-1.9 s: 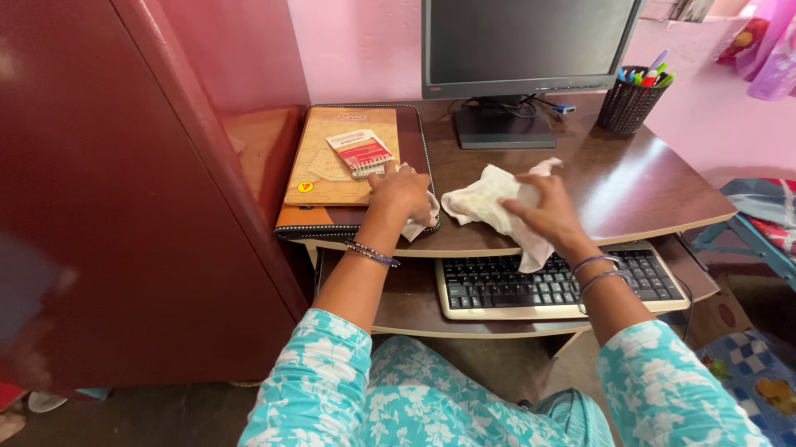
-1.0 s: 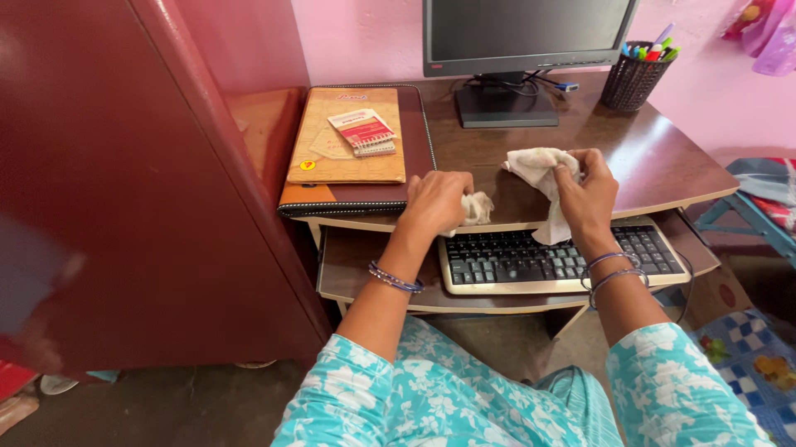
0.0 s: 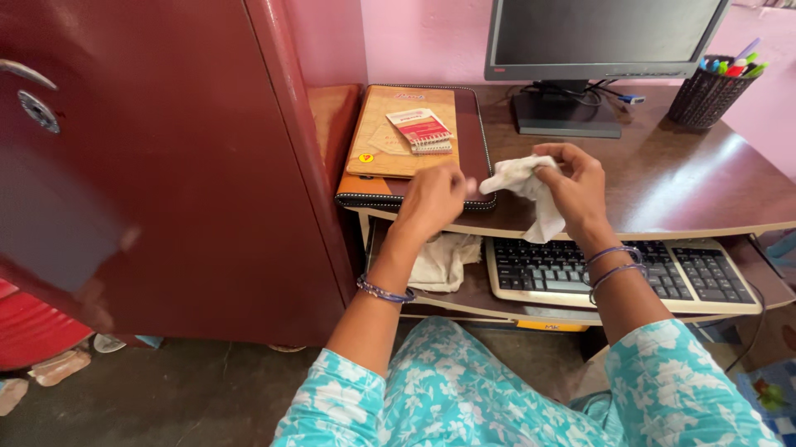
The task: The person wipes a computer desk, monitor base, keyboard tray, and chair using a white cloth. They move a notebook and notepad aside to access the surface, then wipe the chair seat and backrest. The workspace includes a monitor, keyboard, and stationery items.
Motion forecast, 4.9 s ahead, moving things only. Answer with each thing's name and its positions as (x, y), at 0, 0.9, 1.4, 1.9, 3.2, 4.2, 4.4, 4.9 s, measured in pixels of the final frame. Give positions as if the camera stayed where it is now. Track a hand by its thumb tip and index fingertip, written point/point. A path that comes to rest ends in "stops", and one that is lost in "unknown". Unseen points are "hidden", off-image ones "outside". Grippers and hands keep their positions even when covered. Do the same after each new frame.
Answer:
white cloth with faded floral print: (530, 184) (537, 177) (563, 164) (562, 162) (561, 187) (561, 179) (602, 190) (576, 186)
left hand: (470, 186)/(459, 189) (477, 126)/(478, 103) (502, 128)/(500, 102) (499, 124)/(499, 114) (519, 145)/(519, 137) (620, 173)/(613, 172) (603, 174)/(593, 161) (569, 176)/(537, 144)
right hand: (538, 167)/(535, 150) (582, 164)/(578, 146) (646, 127)/(646, 128) (640, 145)/(645, 139) (619, 187)/(620, 179) (654, 171)/(636, 168) (623, 180)/(616, 164) (594, 198)/(603, 178)

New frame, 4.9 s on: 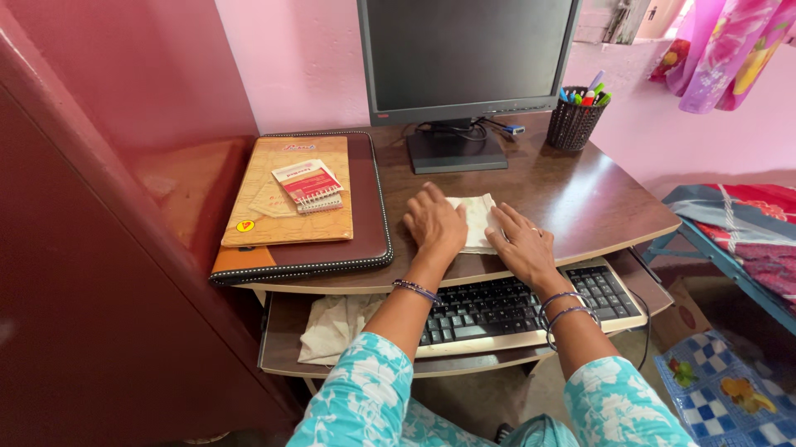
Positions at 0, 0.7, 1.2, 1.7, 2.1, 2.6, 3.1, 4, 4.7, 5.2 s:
white cloth with faded floral print: (473, 221) (413, 193) (372, 198) (374, 170) (367, 144) (367, 136) (373, 159) (394, 237) (271, 168) (296, 185)
left hand: (463, 212)/(431, 185) (395, 168)/(386, 152) (416, 215)/(378, 190) (407, 184)/(376, 160) (391, 167)/(370, 137) (399, 152)/(379, 131) (408, 177)/(383, 153) (393, 267)/(410, 235) (273, 179)/(264, 155) (286, 205)/(293, 181)
right hand: (489, 232)/(496, 210) (431, 211)/(445, 186) (423, 207)/(424, 196) (416, 185)/(413, 182) (408, 174)/(401, 161) (417, 171)/(422, 150) (413, 168)/(415, 153) (382, 179)/(386, 180) (328, 176)/(345, 182) (321, 186)/(343, 192)

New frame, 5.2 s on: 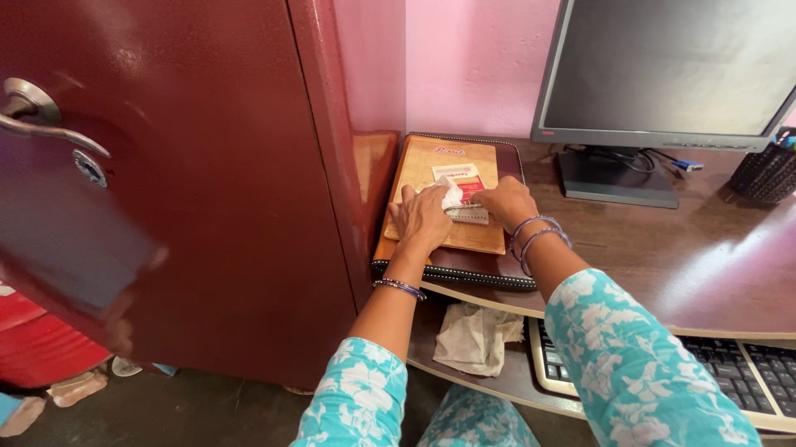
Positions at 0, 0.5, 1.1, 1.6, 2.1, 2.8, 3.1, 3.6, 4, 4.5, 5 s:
white cloth with faded floral print: (449, 194) (452, 198) (459, 203) (476, 206) (472, 178) (466, 153) (437, 148) (434, 183) (441, 215) (439, 231) (481, 236)
red and white spiral notepad: (461, 183) (468, 184) (528, 197) (565, 223) stops
cream spiral notepad: (469, 215) (468, 217) (532, 217) (582, 247) stops
left hand: (436, 211)/(446, 189) (437, 217)/(450, 193) (453, 219)/(456, 205) (488, 212)/(488, 193) (485, 186)/(485, 167) (467, 155)/(461, 138) (445, 150)/(430, 136) (437, 186)/(421, 168) (454, 222)/(438, 196) (442, 246)/(442, 214) (475, 258)/(488, 225)
right hand: (472, 199)/(490, 209) (473, 197)/(482, 203) (558, 193)/(570, 199) (525, 202)/(518, 185) (502, 195)/(501, 184) (496, 196)/(495, 183) (497, 196)/(495, 183) (498, 196)/(497, 185) (496, 205)/(496, 191) stops

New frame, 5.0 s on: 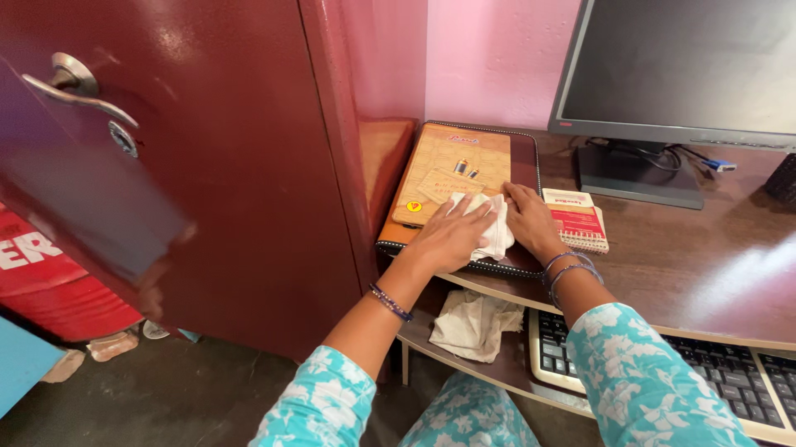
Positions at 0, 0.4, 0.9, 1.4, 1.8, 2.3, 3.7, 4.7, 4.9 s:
white cloth with faded floral print: (485, 223) (448, 195) (454, 155) (461, 132) (491, 134) (524, 149) (519, 283) (478, 261) (484, 263)
left hand: (477, 244)/(493, 213) (441, 199)/(441, 181) (460, 154)/(439, 135) (462, 126)/(440, 119) (495, 127)/(479, 119) (530, 163)/(537, 156) (500, 264)/(513, 262) (478, 273)/(491, 253) (475, 267)/(491, 255)
right hand: (508, 198)/(507, 183) (508, 200)/(505, 186) (499, 181)/(504, 180) (498, 171)/(505, 174) (499, 167)/(508, 172) (528, 144)/(530, 149) (500, 215)/(494, 221) (507, 237)/(498, 227) (511, 236)/(502, 228)

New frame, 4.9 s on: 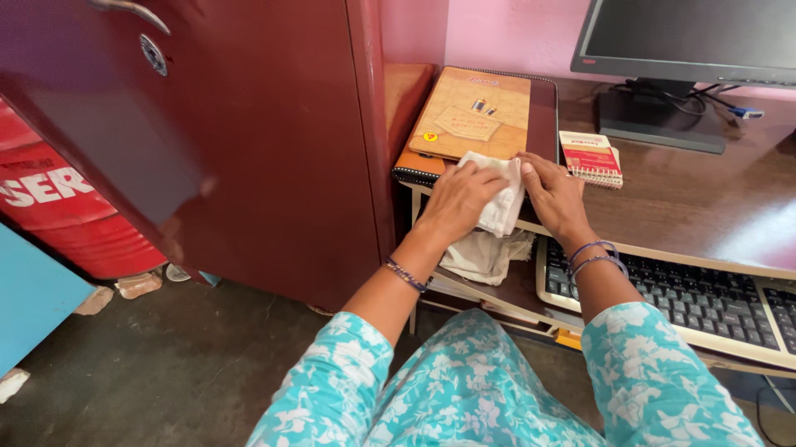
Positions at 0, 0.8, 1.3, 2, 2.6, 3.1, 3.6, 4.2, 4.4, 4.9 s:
white cloth with faded floral print: (498, 192) (490, 178) (476, 188) (661, 200) (702, 246) (723, 235) (707, 225) stops
left hand: (490, 194)/(505, 184) (503, 206)/(510, 190) (472, 191)/(477, 175) (650, 165)/(650, 164) (730, 202)/(721, 199) (700, 216)/(712, 207) (613, 165)/(612, 159) (588, 179)/(581, 171) (585, 179)/(585, 158) (582, 178)/(588, 169)
right hand: (525, 166)/(516, 161) (526, 166)/(517, 162) (524, 168)/(516, 164) (684, 160)/(651, 169) (726, 208)/(716, 203) (738, 202)/(739, 192) (669, 176)/(665, 165) (615, 174)/(621, 172) (613, 177)/(621, 170) (604, 175)/(614, 162)

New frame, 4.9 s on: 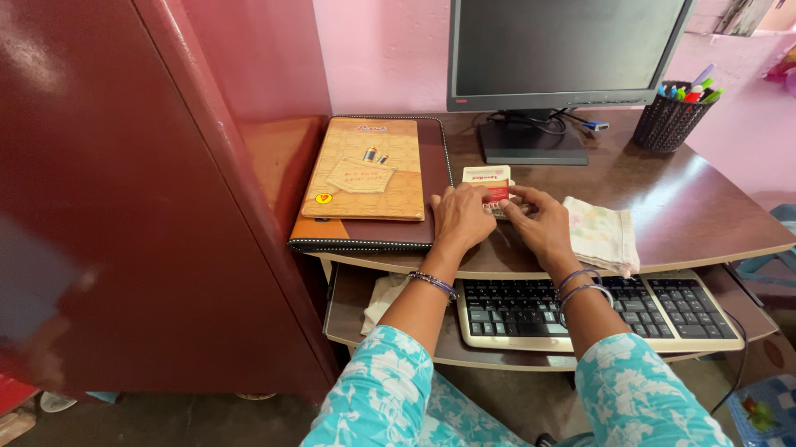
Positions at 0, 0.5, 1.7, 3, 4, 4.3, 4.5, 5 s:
red and white spiral notepad: (489, 185) (490, 183) (355, 160) (360, 164) (360, 164) (360, 164) (360, 164) (406, 164)
cream spiral notepad: (500, 206) (500, 206) (500, 206) (500, 206) (491, 187) (485, 174) (477, 169) (497, 154)
left hand: (485, 209)/(488, 198) (492, 208)/(487, 199) (341, 174)/(335, 161) (431, 190)/(439, 174) (469, 211)/(481, 188) (458, 187)/(463, 168) (399, 173)/(395, 160) (439, 173)/(436, 163)
right hand: (503, 203)/(509, 188) (498, 209)/(501, 201) (387, 193)/(382, 172) (522, 198)/(522, 179) (507, 197)/(514, 180) (504, 186)/(516, 165) (494, 185)/(510, 159) (515, 177)/(531, 153)

